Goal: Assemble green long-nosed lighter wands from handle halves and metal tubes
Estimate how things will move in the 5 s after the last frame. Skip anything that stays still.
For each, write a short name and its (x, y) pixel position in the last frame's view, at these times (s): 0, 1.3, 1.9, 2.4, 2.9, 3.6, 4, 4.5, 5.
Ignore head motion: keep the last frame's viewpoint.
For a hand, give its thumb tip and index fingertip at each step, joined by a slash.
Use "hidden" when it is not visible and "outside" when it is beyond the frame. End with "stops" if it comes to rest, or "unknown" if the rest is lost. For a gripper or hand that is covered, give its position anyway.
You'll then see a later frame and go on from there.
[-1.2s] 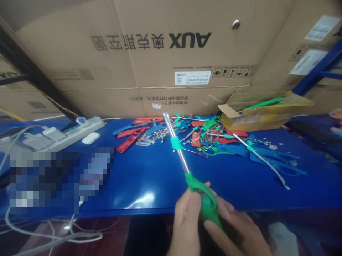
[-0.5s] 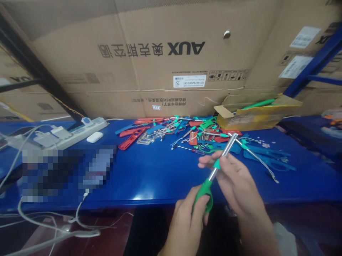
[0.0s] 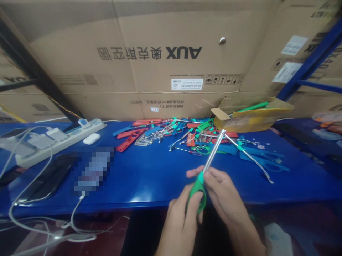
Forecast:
green long-nosed lighter: (202, 178) (160, 94) (167, 102) (172, 105) (177, 111) (174, 110) (173, 108) (174, 110) (182, 111)
metal tube with green collar and wire: (247, 154) (247, 154) (247, 154) (247, 154) (247, 154) (247, 154) (247, 154) (209, 145) (198, 143)
blue handle half: (273, 165) (273, 165) (273, 165) (273, 165) (273, 165) (269, 158) (265, 155) (227, 141) (218, 141)
blue handle half: (267, 154) (267, 154) (267, 154) (267, 154) (267, 154) (263, 151) (260, 149) (223, 135) (214, 132)
blue handle half: (226, 149) (226, 149) (226, 149) (226, 149) (226, 149) (226, 149) (226, 149) (197, 144) (189, 144)
left hand: (197, 191)/(201, 188) (166, 106)/(167, 108) (171, 114)/(174, 114) (177, 118)/(177, 120) (180, 123)/(179, 126) (178, 121)/(176, 127) (178, 120)/(175, 126) (179, 121)/(176, 127) (184, 125)/(183, 128)
right hand: (202, 169)/(194, 172) (204, 118)/(203, 118) unknown

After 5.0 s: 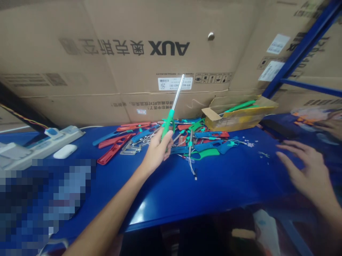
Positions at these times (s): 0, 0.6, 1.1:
left hand: (175, 132)/(174, 134) (176, 133)/(174, 132) (176, 135)/(171, 143)
right hand: (275, 152)/(270, 147) (268, 162)/(265, 162) (222, 145)/(220, 146)

